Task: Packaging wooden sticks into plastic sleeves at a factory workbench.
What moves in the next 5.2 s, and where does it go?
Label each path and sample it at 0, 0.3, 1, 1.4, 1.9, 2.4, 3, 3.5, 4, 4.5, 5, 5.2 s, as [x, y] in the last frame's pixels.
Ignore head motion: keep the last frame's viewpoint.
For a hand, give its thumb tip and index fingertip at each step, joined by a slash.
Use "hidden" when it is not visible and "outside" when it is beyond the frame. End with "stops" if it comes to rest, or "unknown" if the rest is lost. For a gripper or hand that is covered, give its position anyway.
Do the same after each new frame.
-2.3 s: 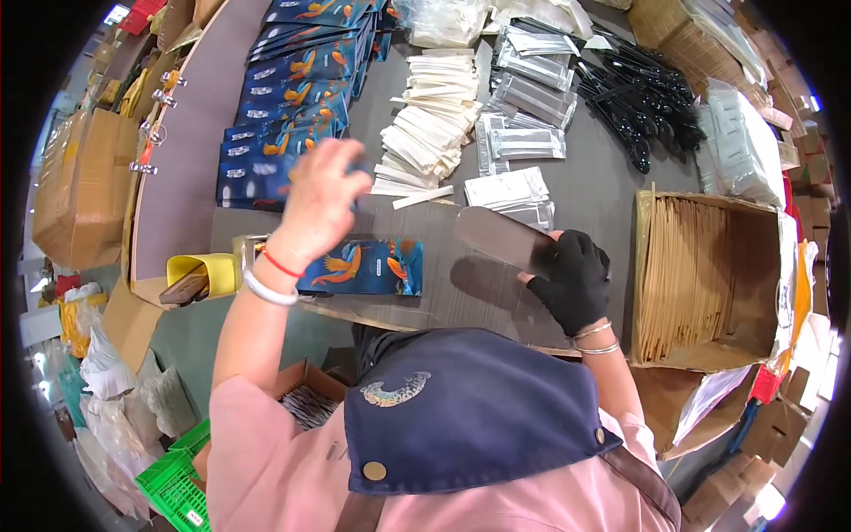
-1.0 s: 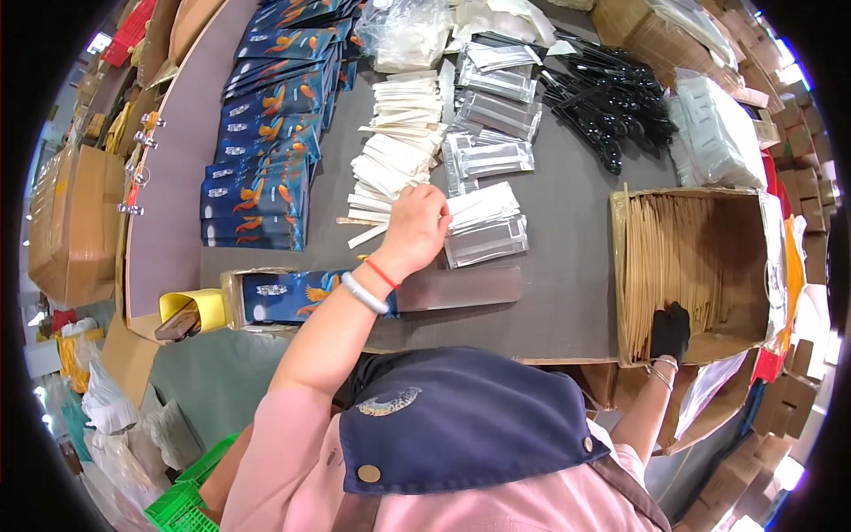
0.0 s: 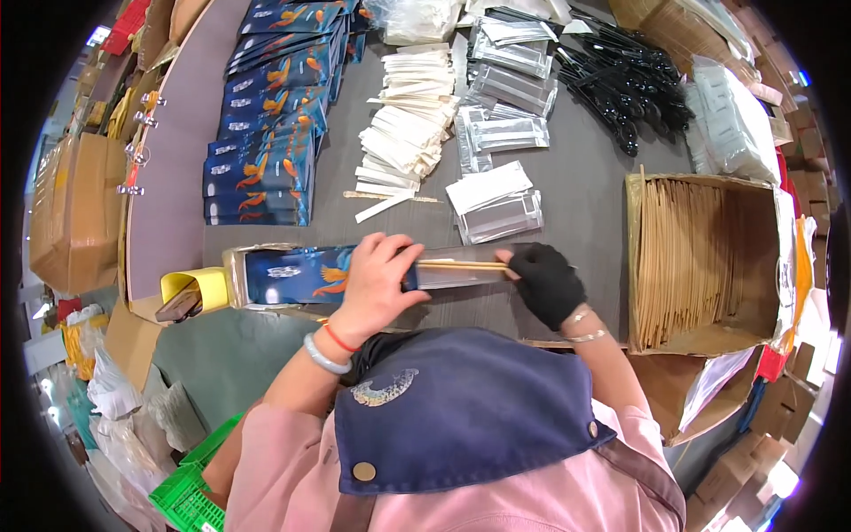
long metal scoop: [459, 267] [459, 267] [510, 253] [500, 268] [461, 263] [461, 263] [461, 263] [461, 263] [485, 256] [494, 245] [504, 264] [483, 271]
blue printed pouch: [332, 274] [353, 272] [254, 169] stops
blue printed pouch: hidden hidden [321, 275] [321, 275] [321, 275] [321, 275] [321, 275] [336, 274] [352, 272] [292, 228] [254, 207] [254, 207]
pair of wooden chopsticks: [455, 265] [458, 256] hidden hidden hidden hidden [516, 234] [452, 259] hidden hidden hidden hidden
clear plastic packet: hidden hidden hidden hidden hidden [490, 184] [449, 260] [461, 265] hidden hidden hidden hidden
white wrapped toothpick: [384, 206] [384, 206] [384, 206] [384, 206] [391, 203] [414, 226] [445, 259] hidden hidden hidden hidden hidden
left hand: [417, 297]/[418, 246] [434, 290]/[440, 237] [369, 240]/[348, 198] [407, 270]/[366, 221] [380, 214]/[374, 209] [459, 199]/[456, 181] [423, 273]/[427, 248] [428, 295]/[429, 244] [428, 293]/[459, 238] [371, 243]/[385, 232] [412, 268]/[369, 222] [408, 269]/[369, 222]
right hand: [517, 272]/[507, 259] [502, 257]/[506, 248] [512, 279]/[531, 237] [492, 291]/[503, 245] [603, 247]/[623, 229] [663, 288]/[671, 285] [571, 275]/[566, 250] [505, 262]/[501, 252] [479, 266]/[492, 236] [499, 276]/[514, 231] [503, 290]/[517, 245] [474, 299]/[487, 253]

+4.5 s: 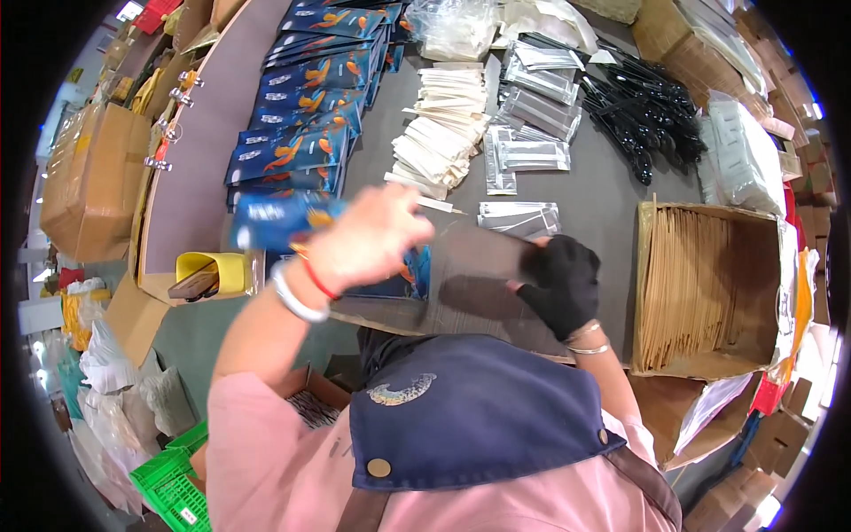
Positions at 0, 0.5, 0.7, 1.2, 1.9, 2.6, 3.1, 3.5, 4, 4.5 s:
long metal scoop: [512, 258] [520, 277] [500, 282] [502, 282] [502, 282] [502, 282] [502, 282] [502, 282] [537, 269] [487, 283]
blue printed pouch: [316, 223] [279, 200] [279, 200] [279, 200] [279, 200] [279, 200] [279, 200] [279, 200] hidden hidden
blue printed pouch: [352, 275] [352, 275] [352, 275] [352, 275] [352, 275] [352, 275] [361, 271] [374, 270] [288, 181] [278, 213]
pair of wooden chopsticks: hidden hidden hidden hidden hidden [545, 225] [473, 273] hidden hidden hidden
clear plastic packet: hidden [521, 233] [521, 233] [521, 233] [523, 229] [480, 279] [476, 277] hidden hidden hidden
white wrapped toothpick: [428, 202] [428, 202] [428, 202] [427, 202] [528, 217] [491, 291] hidden hidden hidden hidden
left hand: [394, 246]/[410, 236] [429, 275]/[391, 227] [426, 276]/[391, 226] [407, 204]/[406, 199] [496, 236]/[492, 226] [445, 287]/[450, 272] [433, 304]/[444, 256] [452, 292]/[471, 251] [386, 238]/[381, 194] [424, 274]/[394, 223]
right hand: [513, 289]/[531, 246] [516, 303]/[533, 261] [488, 310]/[503, 267] [629, 280]/[647, 270] [672, 308]/[676, 306] [573, 278]/[573, 266] [524, 289]/[519, 273] [464, 287]/[474, 257] [530, 297]/[552, 258] [472, 307]/[488, 263]

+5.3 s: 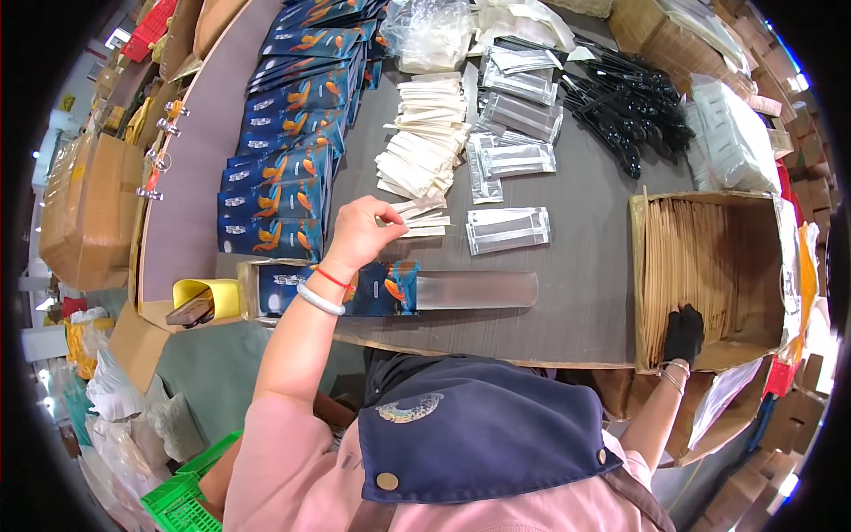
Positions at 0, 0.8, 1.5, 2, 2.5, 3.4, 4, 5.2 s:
long metal scoop: [465, 290] [465, 290] [465, 290] [518, 264] [510, 290] [472, 290] stops
blue printed pouch: [338, 289] [338, 289] [353, 292] [305, 230] [266, 240] stops
pair of wooden chopsticks: hidden [655, 246] [476, 282] hidden hidden hidden hidden hidden
clear plastic packet: [508, 230] [496, 265] [473, 289] hidden hidden hidden hidden hidden
clear plastic packet: hidden hidden hidden hidden [506, 228] [506, 228] [511, 226] [474, 296]
white wrapped toothpick: [419, 209] [483, 257] hidden hidden hidden hidden hidden hidden
left hand: [406, 233]/[399, 225] [472, 273]/[467, 260] [439, 316]/[448, 264] [375, 252]/[383, 238] [421, 292]/[381, 243] [409, 237]/[405, 235] [484, 237]/[486, 217] [435, 321]/[439, 270]
right hand: [672, 308]/[681, 304] [672, 296]/[674, 287] [515, 282]/[517, 273] [514, 297]/[532, 256] [508, 312]/[519, 267] [604, 275]/[617, 259] [670, 311]/[676, 306] [536, 292]/[530, 278]

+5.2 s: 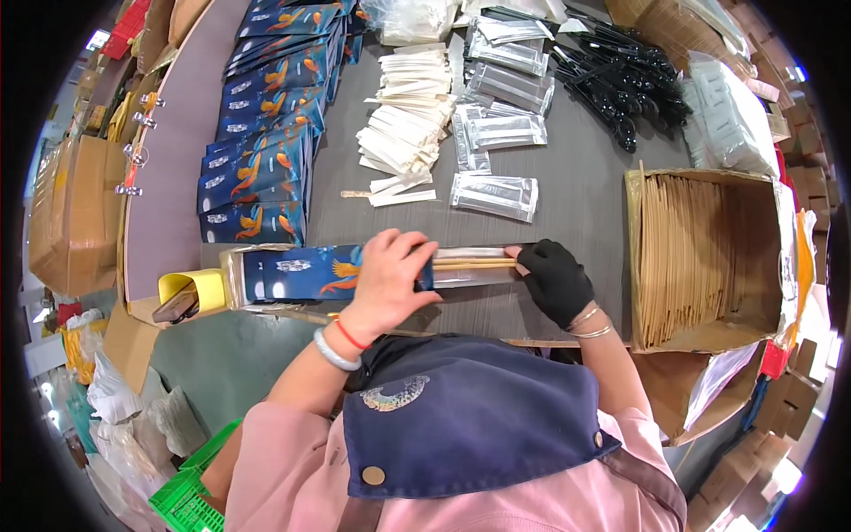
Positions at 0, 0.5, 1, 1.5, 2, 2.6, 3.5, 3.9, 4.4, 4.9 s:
long metal scoop: [468, 269] [487, 260] [527, 241] [485, 270] [464, 267] [464, 267] [464, 267] [464, 267] [486, 263] [506, 260]
blue printed pouch: [339, 271] [349, 271] [245, 177] [248, 210] stops
blue printed pouch: hidden hidden [321, 272] [321, 272] [321, 272] [321, 272] [321, 272] [331, 271] [336, 274] [249, 166]
pair of wooden chopsticks: hidden hidden hidden hidden hidden hidden [483, 228] [459, 258] hidden hidden
clear plastic packet: [495, 196] [495, 196] [495, 196] [495, 196] [495, 196] [500, 192] [469, 265] [459, 268] hidden hidden
white wrapped toothpick: [404, 198] [404, 198] [404, 198] [404, 198] [414, 196] [487, 190] [465, 263] hidden hidden hidden
left hand: [425, 300]/[428, 246] [434, 286]/[455, 241] [332, 207]/[339, 180] [409, 272]/[369, 220] [407, 203]/[405, 194] [470, 206]/[465, 188] [430, 271]/[435, 246] [422, 294]/[425, 243] [413, 277]/[433, 266] [411, 272]/[368, 224]
right hand: [530, 268]/[523, 253] [466, 282]/[479, 240] [531, 272]/[550, 229] [479, 294]/[489, 248] [648, 264]/[657, 259] [678, 293]/[684, 291] [551, 266]/[543, 251] [518, 258]/[514, 246] [484, 286]/[492, 239] [509, 287]/[522, 242]

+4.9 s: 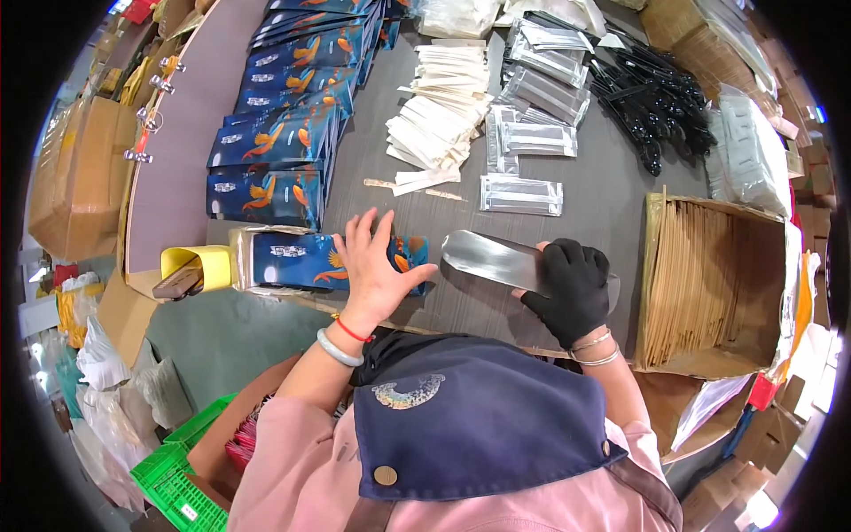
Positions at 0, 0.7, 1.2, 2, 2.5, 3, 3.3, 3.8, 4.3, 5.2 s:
long metal scoop: [525, 267] [485, 269] [485, 269] [485, 269] [485, 269] [485, 269] [507, 266] [526, 265] [473, 269] [475, 267]
blue printed pouch: [338, 262] [338, 262] [338, 262] [338, 262] [338, 262] [364, 263] [372, 264] [264, 179] stops
pair of wooden chopsticks: hidden hidden hidden [682, 251] [510, 242] [486, 260] hidden hidden hidden hidden
clear plastic packet: [521, 196] [521, 196] [521, 196] [522, 197] [485, 267] [488, 273] hidden hidden hidden hidden
white wrapped toothpick: [419, 184] [431, 196] [465, 213] [473, 244] [478, 265] hidden hidden hidden hidden hidden
white wrapped toothpick: hidden hidden hidden hidden [437, 182] [437, 182] [437, 182] [437, 182] [437, 182] [494, 211]
left hand: [427, 269]/[388, 216] [414, 199]/[411, 194] [446, 213]/[444, 209] [499, 203]/[495, 185] [451, 280]/[456, 245] [448, 297]/[463, 242] [446, 281]/[472, 263] [420, 266]/[389, 213] [428, 258]/[404, 204] [478, 213]/[479, 195]
right hand: [524, 294]/[543, 251] [608, 267]/[626, 245] [674, 313]/[681, 310] [630, 269]/[625, 262] [568, 276]/[563, 256] [528, 270]/[530, 259] [499, 285]/[516, 240] [529, 292]/[548, 249] [453, 295]/[460, 244] [675, 307]/[682, 303]

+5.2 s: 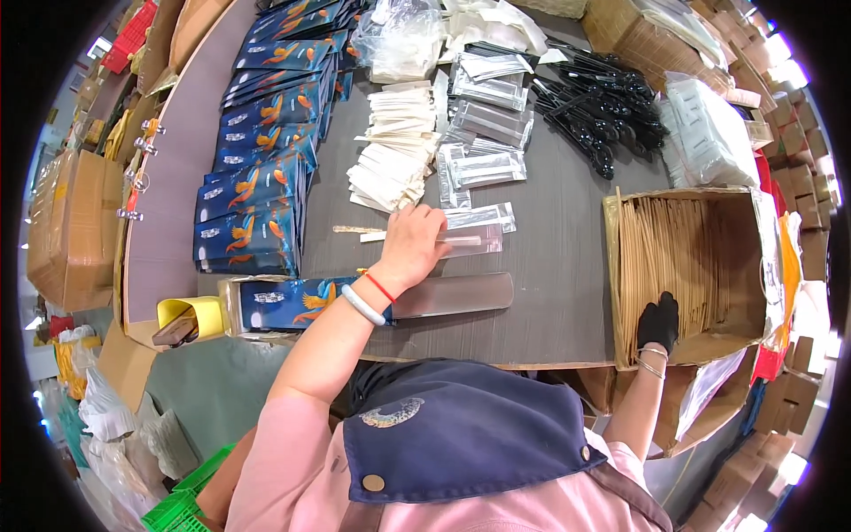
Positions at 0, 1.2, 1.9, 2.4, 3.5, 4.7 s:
long metal scoop: [445, 295] [472, 285] [492, 289] [441, 295] [445, 297] [476, 285]
blue printed pouch: [312, 302] [344, 303] [243, 239] stops
blue printed pouch: hidden hidden [314, 304] [314, 304] [314, 304] [347, 300]
clear plastic packet: [477, 217] [477, 217] [477, 217] [477, 217] [479, 237] hidden
white wrapped toothpick: [380, 237] [380, 237] [380, 237] [380, 237] [483, 232] hidden
left hand: [442, 245]/[440, 227] [422, 313]/[439, 282] [396, 302]/[361, 256] [390, 267]/[375, 236] [449, 252]/[438, 236] [422, 313]/[441, 282]
right hand: [655, 303]/[662, 297] [451, 308]/[459, 272] [484, 316]/[498, 273] [449, 305]/[455, 262] [666, 312]/[671, 308] [461, 306]/[471, 265]

